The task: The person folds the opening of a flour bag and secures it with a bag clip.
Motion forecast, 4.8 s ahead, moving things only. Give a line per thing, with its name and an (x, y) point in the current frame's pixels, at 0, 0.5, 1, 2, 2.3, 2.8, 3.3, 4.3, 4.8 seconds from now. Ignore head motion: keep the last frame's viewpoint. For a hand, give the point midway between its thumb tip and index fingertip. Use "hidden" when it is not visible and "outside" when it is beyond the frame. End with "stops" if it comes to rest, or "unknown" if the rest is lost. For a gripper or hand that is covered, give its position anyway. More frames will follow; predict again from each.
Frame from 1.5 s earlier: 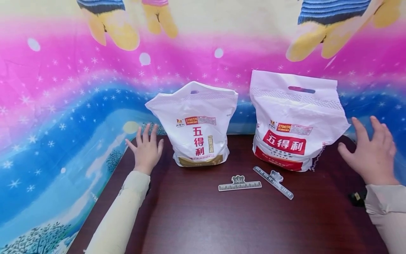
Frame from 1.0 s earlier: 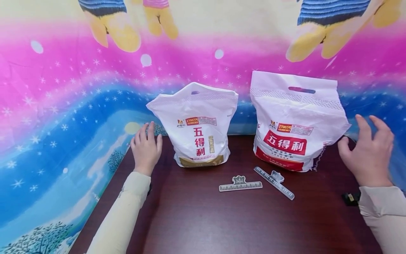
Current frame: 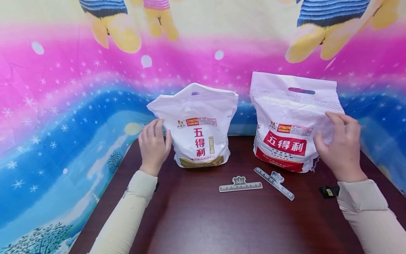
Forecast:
left hand: (166, 125) (177, 122) (184, 118) (199, 100) (202, 95) (205, 90) stops
right hand: (327, 123) (314, 123) (304, 124) (275, 126) (268, 126) (262, 124) (255, 119) (238, 114) (233, 113)

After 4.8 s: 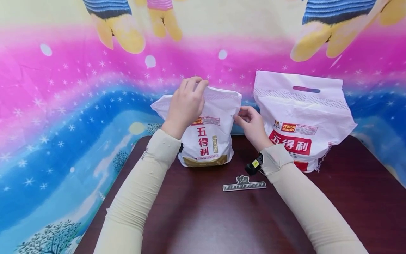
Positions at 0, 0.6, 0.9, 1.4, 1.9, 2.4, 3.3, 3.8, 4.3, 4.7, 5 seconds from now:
left hand: (207, 87) (207, 84) (206, 84) (204, 87) (203, 87) (204, 88) (203, 88) (203, 89) (205, 91) (213, 93) (217, 95)
right hand: (237, 112) (236, 112) (236, 112) (236, 113) (242, 100) (237, 95) (228, 102) (224, 104) stops

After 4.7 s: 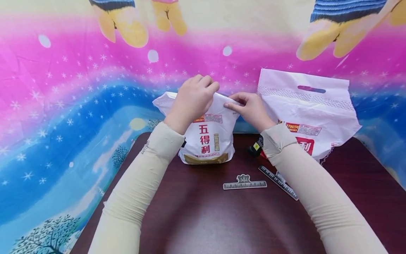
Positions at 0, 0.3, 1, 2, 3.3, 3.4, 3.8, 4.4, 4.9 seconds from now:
right hand: (227, 103) (227, 103) (227, 103) (227, 106) (233, 108) stops

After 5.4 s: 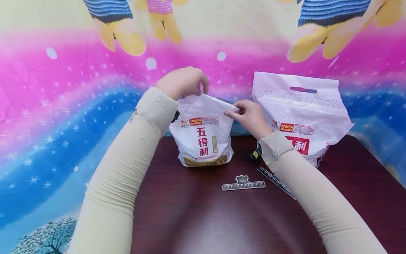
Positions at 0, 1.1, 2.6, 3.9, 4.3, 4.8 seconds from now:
right hand: (230, 112) (238, 126) (238, 160) (240, 176) (240, 179) (239, 180)

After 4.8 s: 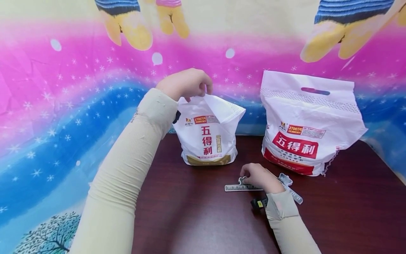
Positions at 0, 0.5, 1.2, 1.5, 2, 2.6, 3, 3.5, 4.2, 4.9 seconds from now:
piano-key bag clip: (246, 186) (245, 186) (244, 185) (244, 185) (243, 186) (243, 185) (244, 183) (242, 177) (239, 170) (239, 166)
right hand: (243, 182) (245, 181) (246, 182) (244, 181) (243, 183) (242, 183) (243, 180) (242, 176) (240, 170) (240, 165)

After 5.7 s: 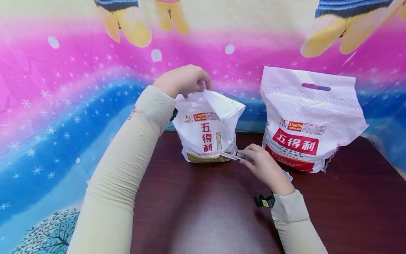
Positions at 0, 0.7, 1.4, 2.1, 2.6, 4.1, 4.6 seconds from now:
piano-key bag clip: (239, 159) (238, 151) (239, 146) (244, 138) (249, 130) (247, 110) (245, 104)
right hand: (242, 158) (243, 151) (245, 146) (251, 139) (255, 131) (254, 109) (251, 103)

